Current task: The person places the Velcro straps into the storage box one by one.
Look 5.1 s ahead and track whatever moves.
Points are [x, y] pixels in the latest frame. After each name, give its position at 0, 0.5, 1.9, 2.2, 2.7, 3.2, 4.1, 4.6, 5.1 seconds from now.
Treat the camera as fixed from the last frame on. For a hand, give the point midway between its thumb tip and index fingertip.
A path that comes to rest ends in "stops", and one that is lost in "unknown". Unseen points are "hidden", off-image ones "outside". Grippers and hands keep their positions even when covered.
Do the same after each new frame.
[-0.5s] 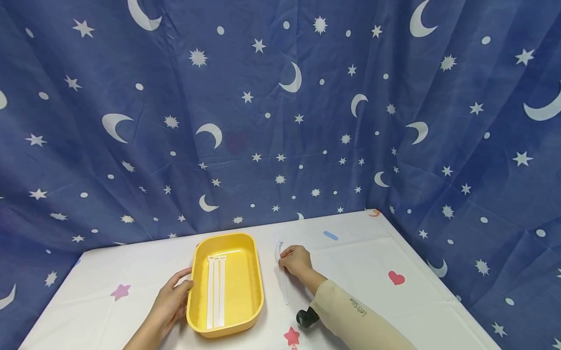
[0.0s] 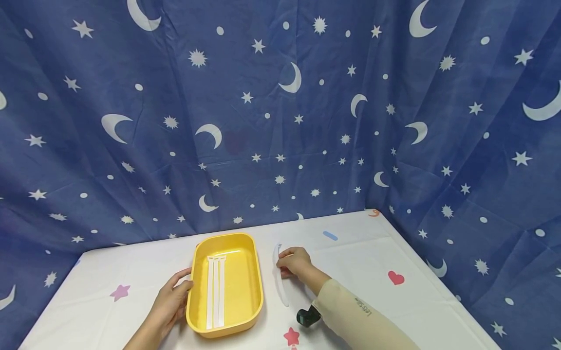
white Velcro strap: [277, 275] [276, 278] [261, 277] [253, 277] [244, 282] [238, 283] [231, 284] [228, 286] [225, 289]
right hand: [277, 262] [275, 262] [257, 260] [251, 262] [242, 267] [237, 269] [230, 272] [227, 275] [226, 280]

